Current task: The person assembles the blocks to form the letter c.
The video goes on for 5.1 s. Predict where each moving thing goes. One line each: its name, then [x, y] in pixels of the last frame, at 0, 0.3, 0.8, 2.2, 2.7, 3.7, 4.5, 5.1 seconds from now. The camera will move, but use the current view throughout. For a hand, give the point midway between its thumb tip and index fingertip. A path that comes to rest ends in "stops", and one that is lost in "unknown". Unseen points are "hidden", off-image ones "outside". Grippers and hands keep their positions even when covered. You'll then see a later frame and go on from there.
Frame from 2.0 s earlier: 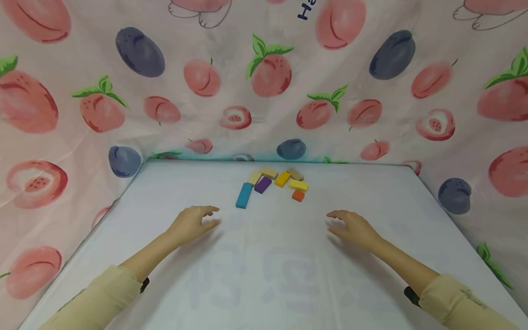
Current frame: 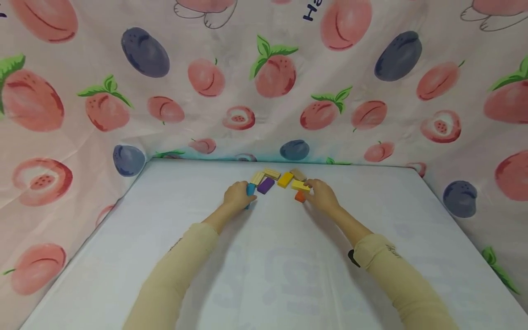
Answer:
blue block: [250, 192] [249, 192] [249, 194] [239, 203] [242, 209] [250, 227] stops
light yellow block: [300, 185] [299, 186] [299, 184] [302, 183] [300, 190] [293, 223] [279, 247] [265, 253]
left hand: [253, 192] [250, 192] [249, 192] [247, 193] [249, 199] [256, 217] stops
right hand: [305, 190] [302, 187] [306, 184] [310, 185] [307, 193] [298, 226] [284, 250] [268, 258]

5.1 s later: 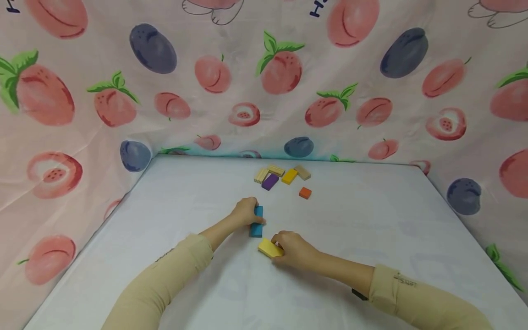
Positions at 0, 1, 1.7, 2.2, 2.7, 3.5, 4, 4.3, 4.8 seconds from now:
left hand: [263, 214] [263, 215] [263, 215] [262, 216] [263, 215] [263, 215] [261, 212] [261, 223] [264, 231]
right hand: [273, 253] [268, 252] [269, 250] [268, 251] [268, 252] [274, 247] [285, 232] [290, 225] [289, 217]

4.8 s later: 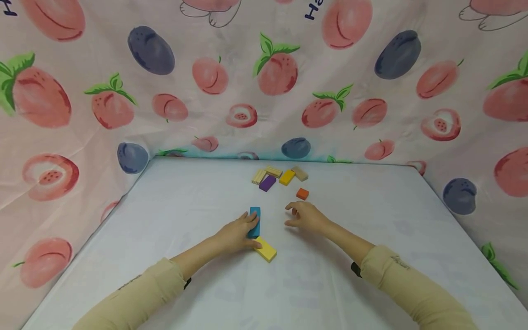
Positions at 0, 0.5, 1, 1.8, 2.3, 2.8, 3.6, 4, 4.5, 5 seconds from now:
pale wooden block: [274, 171] [274, 171] [274, 171] [274, 171] [274, 171] [274, 171] [274, 171] [274, 171] [277, 170] [287, 168]
right hand: [287, 217] [283, 216] [281, 216] [278, 205] [274, 195] [267, 184] [260, 173] [256, 176] [258, 177] [268, 176]

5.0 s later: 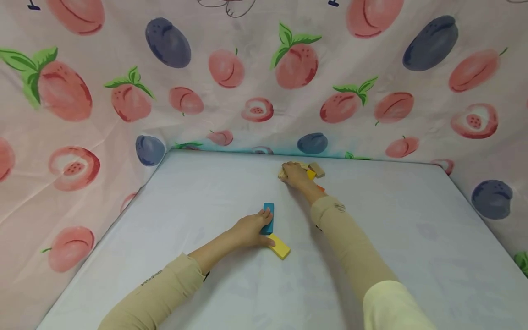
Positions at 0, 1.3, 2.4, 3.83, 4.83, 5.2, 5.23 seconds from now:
pale wooden block: [282, 173] [313, 176] [302, 174] [279, 190] hidden hidden hidden
pale wooden block: [303, 165] hidden [334, 170] stops
golden yellow block: [310, 174] [326, 192] [334, 190] stops
tan wooden block: [317, 170] [348, 174] stops
small orange block: [322, 189] [331, 200] hidden [332, 200] stops
right hand: [283, 172] [313, 174] [301, 172] [279, 185] unknown

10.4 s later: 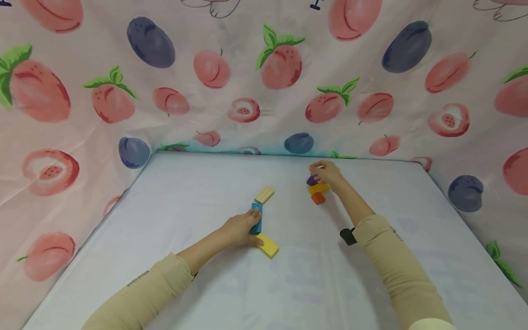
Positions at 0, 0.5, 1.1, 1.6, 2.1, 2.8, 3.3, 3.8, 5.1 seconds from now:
pale wooden block: [320, 169] [320, 169] [320, 169] [320, 169] [319, 168] [319, 167] [323, 166] [325, 162] [308, 172]
right hand: [311, 168] [325, 165] [336, 165] [327, 166] [327, 169] [327, 169] [329, 164] [330, 160] [313, 168]

